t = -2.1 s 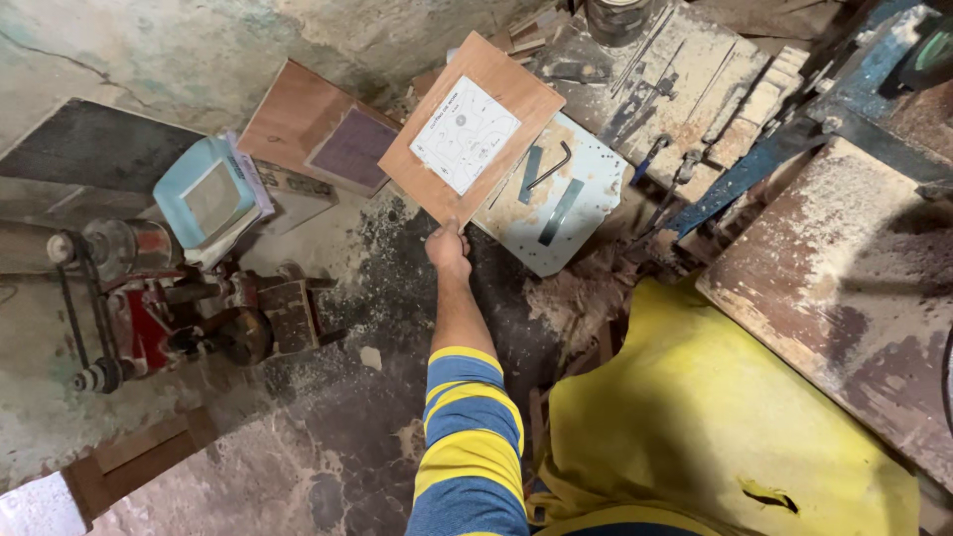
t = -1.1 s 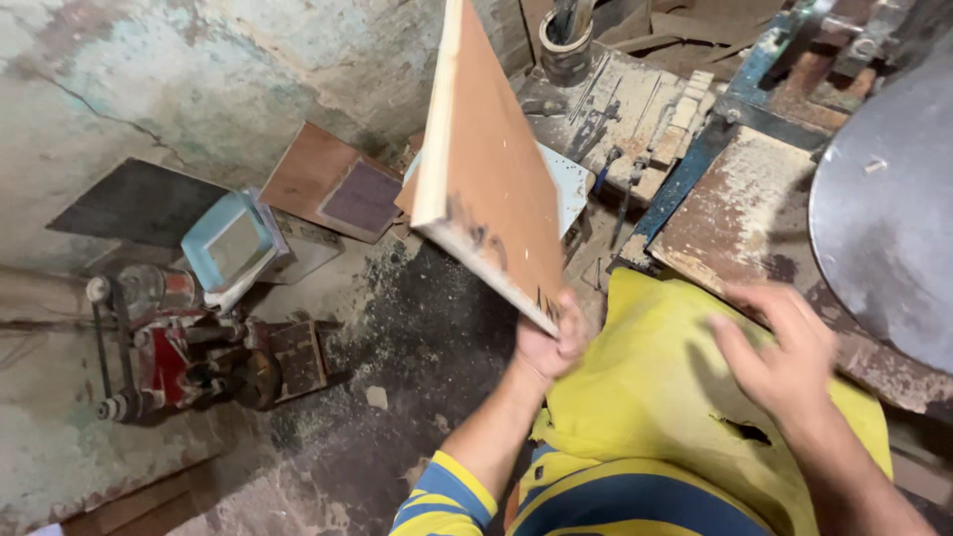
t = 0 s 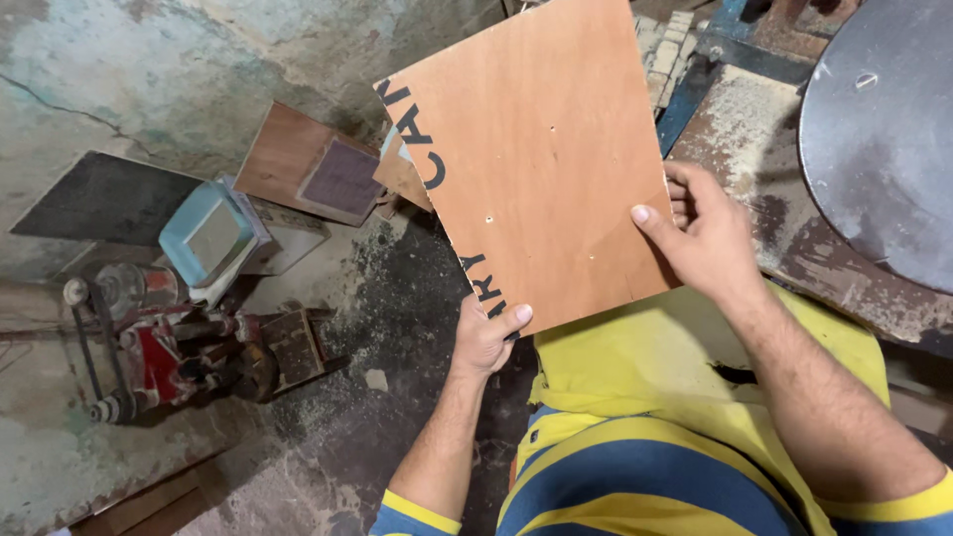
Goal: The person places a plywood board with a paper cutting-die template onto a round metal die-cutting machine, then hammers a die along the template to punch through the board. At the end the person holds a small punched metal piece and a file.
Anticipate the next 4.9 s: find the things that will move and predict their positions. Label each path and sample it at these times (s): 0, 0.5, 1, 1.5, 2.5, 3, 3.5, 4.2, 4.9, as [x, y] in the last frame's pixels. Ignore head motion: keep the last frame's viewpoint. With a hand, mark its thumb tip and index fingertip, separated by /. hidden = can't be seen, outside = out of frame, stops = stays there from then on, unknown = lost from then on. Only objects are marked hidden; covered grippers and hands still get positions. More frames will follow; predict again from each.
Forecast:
plywood board with cutting-die paper template: [533, 167] [658, 177] [679, 229] [665, 219] [622, 228] [610, 234] [616, 241] [595, 255] [601, 250]
flat dark metal strip: [506, 180] [506, 180] [506, 180] [515, 192] [651, 258] [643, 246] [613, 213] [630, 273] [628, 267]
left hand: [527, 311]/[524, 273] [512, 246]/[512, 248] [528, 210]/[508, 203] [530, 212]/[516, 202] [619, 275]/[625, 261] [621, 266]/[631, 243] [618, 272]/[625, 238] [607, 319]/[614, 274] [613, 306]/[614, 263]
right hand: [643, 215]/[663, 178] [684, 255]/[692, 229] [706, 301]/[709, 282] [690, 295]/[691, 270] [655, 320]/[656, 292] [648, 324]/[651, 295] [653, 326]/[651, 296] [646, 336]/[641, 305] [649, 331]/[643, 297]

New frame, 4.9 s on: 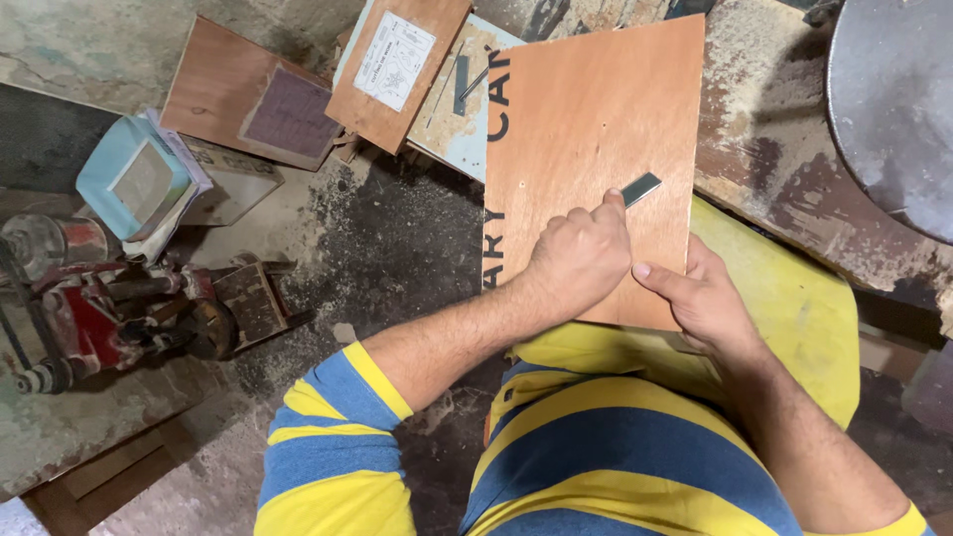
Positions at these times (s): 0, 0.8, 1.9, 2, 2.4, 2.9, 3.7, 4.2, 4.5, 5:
plywood board with cutting-die paper template: [593, 179] [574, 173] [568, 183] [570, 185] [568, 185] [549, 193] [571, 187] [588, 190] [577, 182] [647, 192]
flat dark metal strip: [633, 194] [635, 189] [599, 222] [600, 221] [603, 221] [614, 199] [608, 216] [605, 237] [603, 248] [443, 164]
left hand: [604, 240]/[607, 192] [590, 229]/[616, 182] [589, 253]/[594, 208] [589, 254]/[594, 210] [592, 252]/[597, 210] [608, 203]/[620, 177] [583, 235]/[601, 202] [490, 218]/[494, 187] [574, 260]/[583, 223] [448, 173]/[443, 161]
right hand: [641, 266]/[637, 229] [634, 276]/[627, 238] [629, 288]/[622, 251] [630, 288]/[623, 250] [632, 289]/[623, 251] [617, 291]/[610, 255] [630, 283]/[623, 249] [634, 285]/[631, 239] [630, 281]/[626, 241] [676, 286]/[678, 245]

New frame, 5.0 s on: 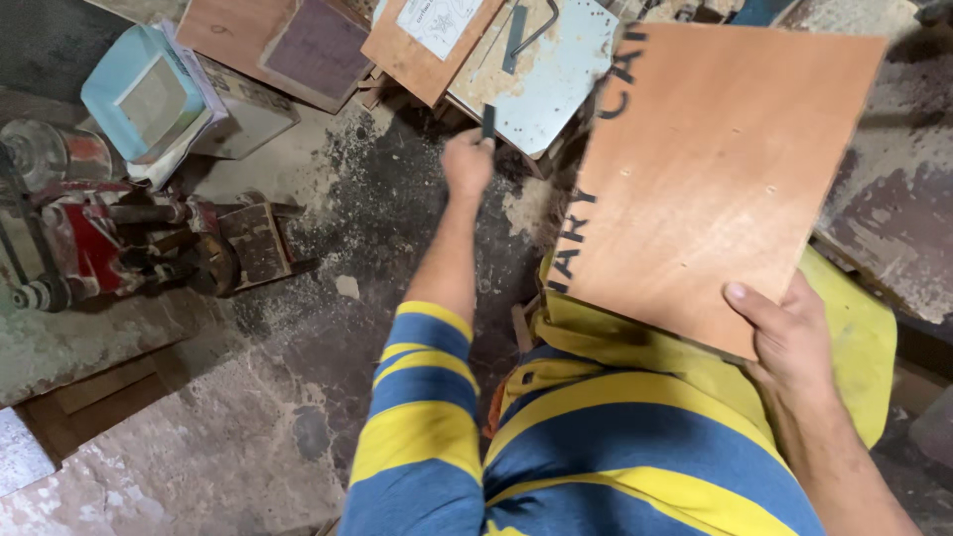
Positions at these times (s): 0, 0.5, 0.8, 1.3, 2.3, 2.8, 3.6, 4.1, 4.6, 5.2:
plywood board with cutting-die paper template: [715, 186] [746, 176] [584, 73] [606, 109] [617, 80] [708, 114] [906, 182] outside outside outside
flat dark metal strip: [488, 125] [542, 80] hidden hidden hidden hidden [587, 82] stops
left hand: [492, 135]/[487, 121] [538, 105]/[521, 84] [627, 198]/[621, 137] [533, 235]/[550, 187] [538, 223]/[556, 173] [545, 202]/[585, 148] [753, 268]/[756, 179] [811, 190]/[810, 116] [934, 128]/[946, 55] outside
right hand: [730, 290]/[736, 247] [757, 282]/[766, 242] [656, 239]/[671, 200] [605, 285]/[622, 191] [607, 274]/[625, 208] [861, 258]/[927, 201] outside outside outside outside

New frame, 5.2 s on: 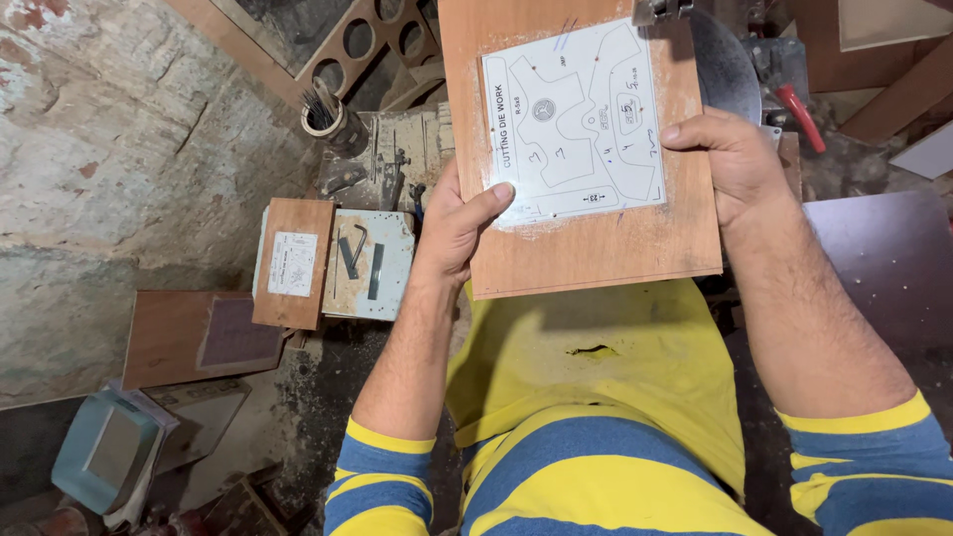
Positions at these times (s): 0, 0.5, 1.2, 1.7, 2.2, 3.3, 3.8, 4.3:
left hand: [506, 190]/[498, 144] [505, 179]/[496, 135] [521, 176]/[488, 134] [649, 126]/[625, 70] [657, 104]/[640, 53] [686, 95]/[681, 57] [603, 126]/[575, 70] [548, 237]/[504, 188]
right hand: [676, 135]/[645, 117] [676, 115]/[657, 108] [667, 140]/[684, 125] unknown

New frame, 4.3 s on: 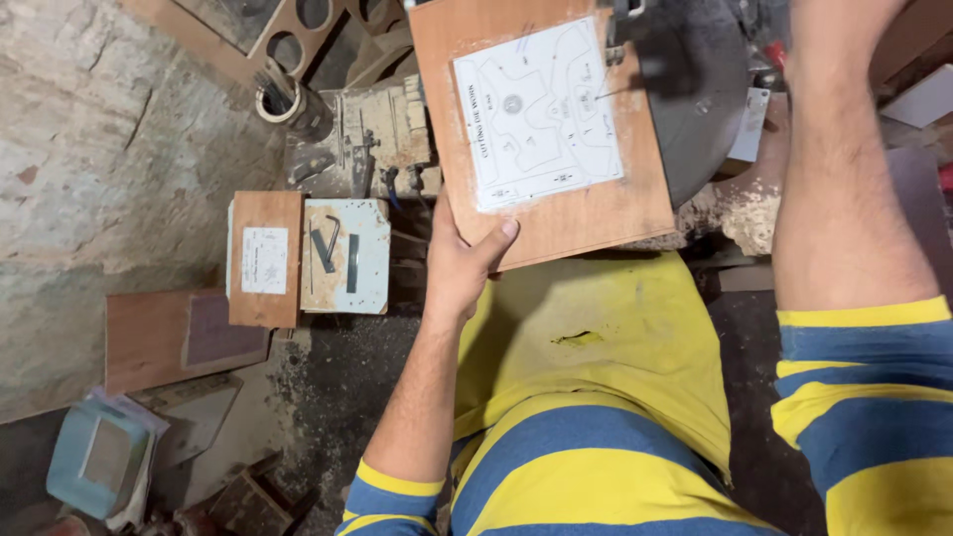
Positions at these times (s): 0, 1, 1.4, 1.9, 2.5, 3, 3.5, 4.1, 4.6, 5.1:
left hand: [513, 225]/[466, 174] [500, 221]/[448, 161] [487, 199]/[438, 143] [493, 206]/[442, 151] [492, 210]/[440, 155] [489, 207]/[438, 155] [483, 201]/[434, 144] [492, 211]/[439, 156] [491, 212]/[438, 162] [487, 226]/[438, 186]

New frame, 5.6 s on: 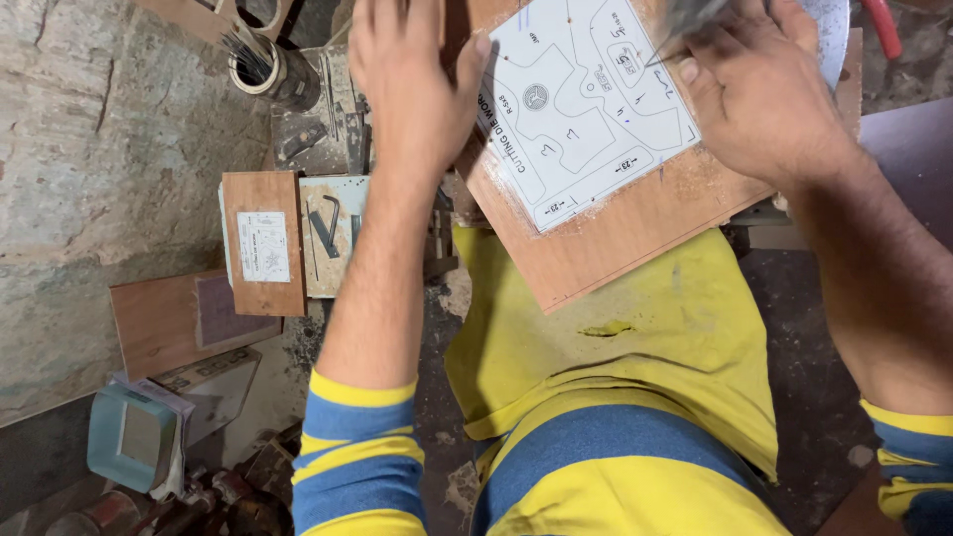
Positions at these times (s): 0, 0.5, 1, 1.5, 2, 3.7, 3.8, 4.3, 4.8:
plywood board with cutting-die paper template: [578, 107] [588, 121] [598, 129] [597, 131] [598, 128] [620, 131] [618, 130] [637, 130] [665, 120]
left hand: [480, 48]/outside [481, 64]/[438, 3] [482, 99]/[425, 43] [473, 109]/[407, 51] [598, 53]/outside [616, 38]/outside [612, 42]/outside [593, 51]/outside [586, 66]/[589, 5]
right hand: [696, 69]/[689, 50] [695, 58]/[701, 45] [699, 50]/[694, 48] [696, 44]/[703, 36] [701, 43]/[703, 34] [743, 24]/[729, 6] [743, 64]/[743, 21] [662, 252]/[697, 171] [743, 209]/[748, 129]

